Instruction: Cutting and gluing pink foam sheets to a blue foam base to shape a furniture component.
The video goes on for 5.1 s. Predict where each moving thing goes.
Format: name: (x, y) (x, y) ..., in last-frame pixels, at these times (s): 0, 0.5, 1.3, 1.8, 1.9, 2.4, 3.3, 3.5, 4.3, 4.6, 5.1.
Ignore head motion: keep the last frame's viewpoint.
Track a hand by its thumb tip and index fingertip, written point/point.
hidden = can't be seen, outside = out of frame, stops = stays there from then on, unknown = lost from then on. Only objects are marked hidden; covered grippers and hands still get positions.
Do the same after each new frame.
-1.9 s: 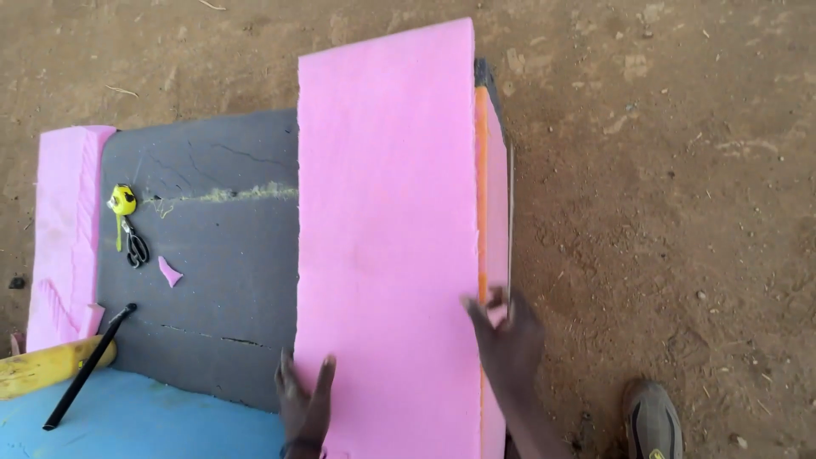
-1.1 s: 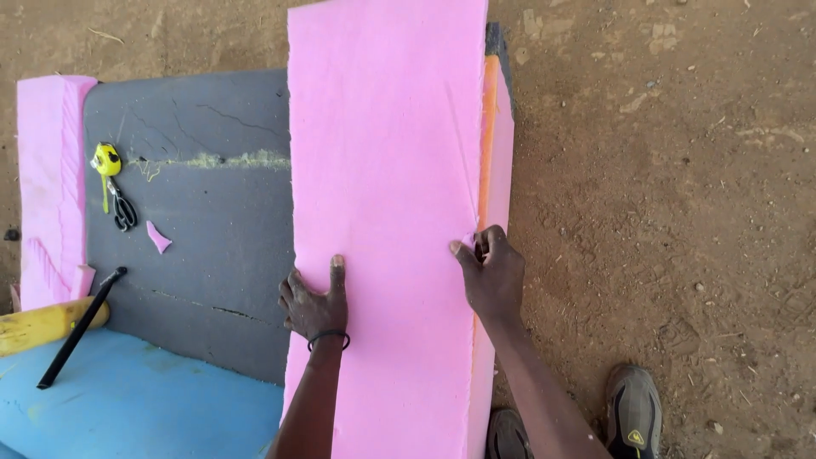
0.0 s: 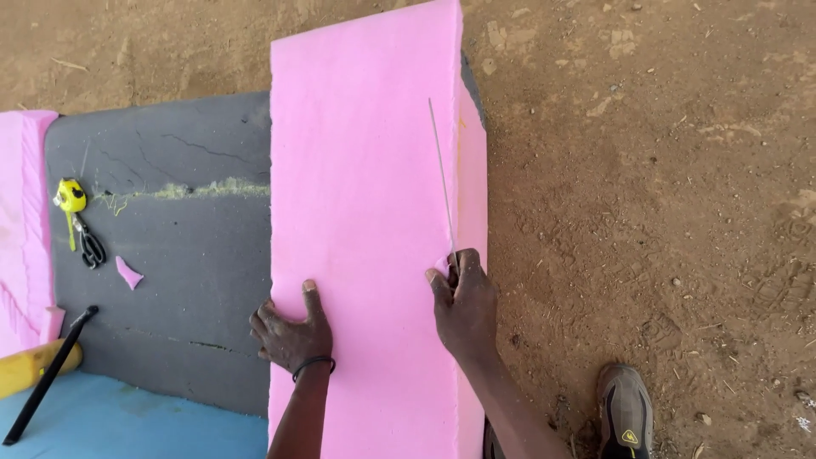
large pink foam sheet: (363, 300) (363, 299) (369, 285) (366, 286) (362, 285) (363, 280) (356, 303) (351, 310) (354, 302) (348, 305) (357, 334)
hacksaw blade: (442, 181) (434, 185) (504, 458) (481, 440) (483, 455) outside outside outside outside outside outside
left hand: (315, 284)/(275, 302) (309, 280)/(274, 298) (312, 271)/(280, 287) (433, 448)/(375, 404) outside/(388, 419) outside/(397, 432) outside outside outside outside outside
right hand: (432, 267)/(449, 265) (437, 266)/(465, 241) outside outside outside outside outside outside outside outside outside

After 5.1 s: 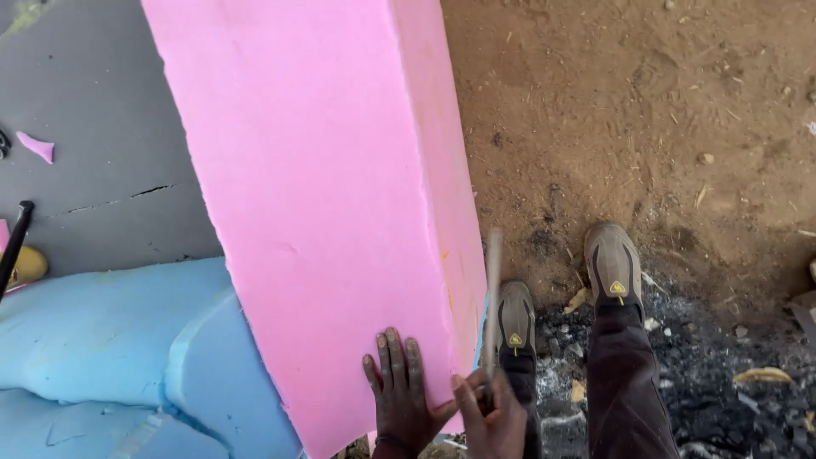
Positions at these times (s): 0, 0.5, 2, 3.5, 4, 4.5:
large pink foam sheet: (306, 134) (322, 124) (295, 151) (341, 188) (292, 171) (335, 100)
hacksaw blade: (492, 310) (377, 259) (346, 202) (331, 202) (329, 208) (337, 178)
left hand: (467, 391)/(410, 341) (422, 396)/(395, 345) (253, 326)/(226, 301) (370, 378)/(342, 374) (298, 380)/(271, 367) (279, 222)/(234, 229)
right hand: (460, 384)/(475, 393) (389, 318)/(395, 327) (356, 279)/(376, 289) (349, 271)/(382, 278) (342, 276)/(378, 281) (391, 266)/(399, 271)

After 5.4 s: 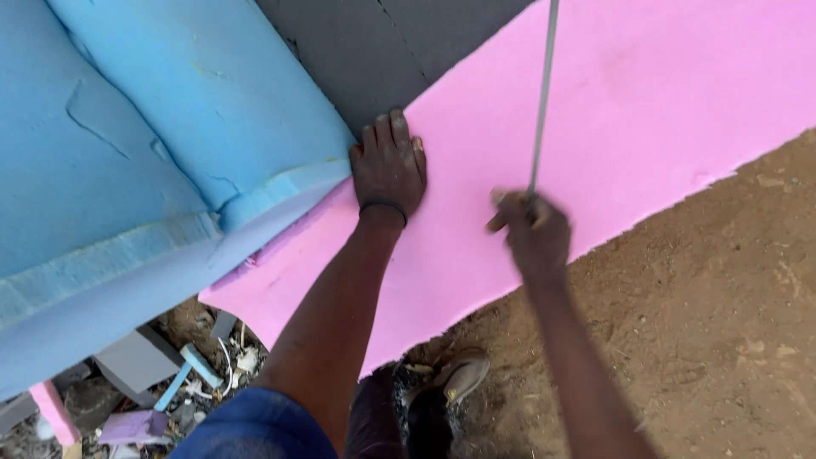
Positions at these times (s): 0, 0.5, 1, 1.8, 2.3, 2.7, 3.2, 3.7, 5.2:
large pink foam sheet: (580, 134) (558, 162) (524, 123) (664, 62) (662, 66) (669, 66) (645, 80) (611, 105) (626, 111)
hacksaw blade: (544, 96) outside outside outside outside outside outside outside outside
left hand: (420, 143)/(397, 115) (419, 148)/(399, 117) (405, 145)/(385, 117) outside outside outside outside outside outside
right hand: (497, 198)/(494, 208) (691, 106)/(703, 113) (752, 129)/(750, 152) outside outside outside outside outside outside

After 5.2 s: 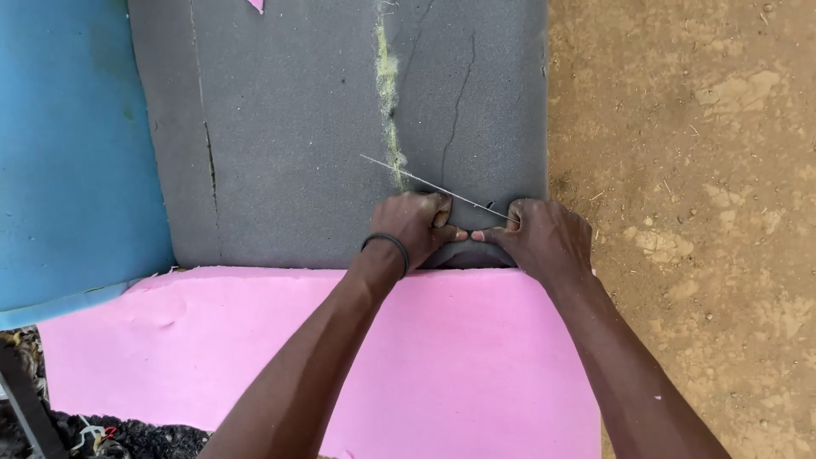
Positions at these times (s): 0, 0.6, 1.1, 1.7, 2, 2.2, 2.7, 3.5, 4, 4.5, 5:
hacksaw blade: (436, 187) (486, 175) (353, 203) (362, 182) (362, 174) (362, 179) (295, 203) (292, 191) (222, 224) (233, 204) (233, 194)
left hand: (457, 231)/(434, 219) (428, 275)/(414, 261) (377, 260)/(360, 248) (385, 244)/(362, 224) (378, 252)/(349, 233) (337, 267)/(319, 247) (318, 266)/(297, 248) (312, 255)/(283, 238) (244, 261)/(224, 250) (259, 251)/(248, 223) (246, 248)/(220, 241)
right hand: (485, 228)/(517, 235) (530, 266)/(544, 258) (412, 268)/(421, 249) (409, 240)/(429, 228) (408, 247)/(430, 234) (403, 263)/(415, 248) (340, 270)/(348, 240) (334, 248)/(352, 235) (278, 267)/(276, 249) (281, 251)/(285, 234) (273, 244)/(283, 230)

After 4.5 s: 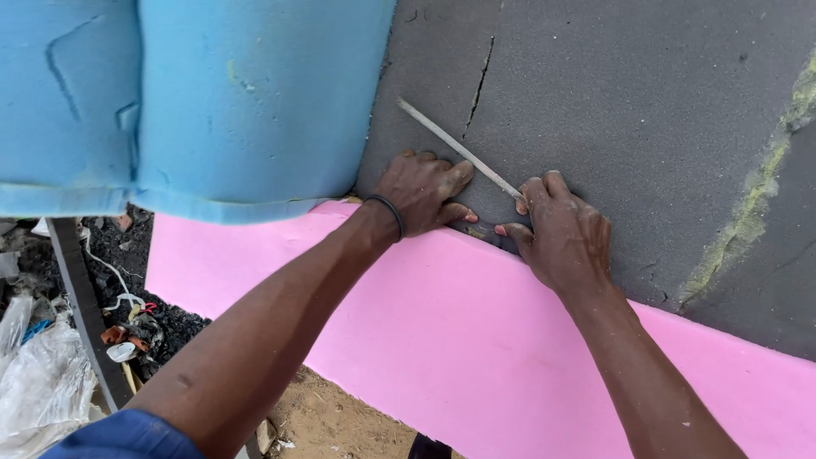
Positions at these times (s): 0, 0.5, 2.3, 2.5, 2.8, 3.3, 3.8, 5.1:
large pink foam sheet: (472, 344) (472, 344) (472, 344) (475, 329) (513, 340) (520, 315) (507, 299) (449, 292)
hacksaw blade: (463, 150) (471, 138) (458, 118) (477, 122) (515, 128) stops
left hand: (468, 215)/(463, 178) (468, 211)/(440, 191) (331, 279)/(286, 239) (289, 247)/(244, 212) (285, 272)/(240, 240) (298, 322)/(298, 338) (310, 235)/(313, 235) (231, 225)/(224, 196)
right hand: (509, 230)/(530, 214) (509, 220)/(532, 210) (480, 192)/(511, 197) unknown

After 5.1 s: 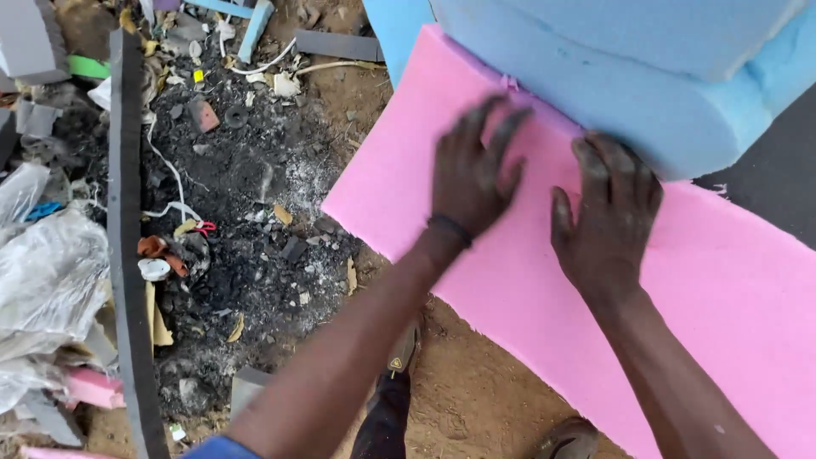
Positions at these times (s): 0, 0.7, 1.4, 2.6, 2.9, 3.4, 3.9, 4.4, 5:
large pink foam sheet: (689, 319) (703, 320) (719, 352) (738, 371) (743, 371) (736, 375) (752, 380) (710, 367) (718, 369)
hacksaw blade: outside outside outside outside outside outside outside outside (667, 316)
left hand: (531, 159)/(533, 120) (505, 133)/(497, 120) (512, 132)/(509, 100) (633, 210)/(639, 187) (628, 214)/(636, 189) (633, 217)/(645, 181) (632, 217)/(633, 181) (639, 179)/(624, 174) (641, 200)/(622, 186)
right hand: (566, 183)/(583, 146) (542, 155)/(532, 138) (547, 188)/(565, 147) (634, 212)/(650, 197) (650, 202)/(663, 190) (658, 195)/(665, 192) (669, 211)/(672, 211) outside (663, 386)/(696, 336)

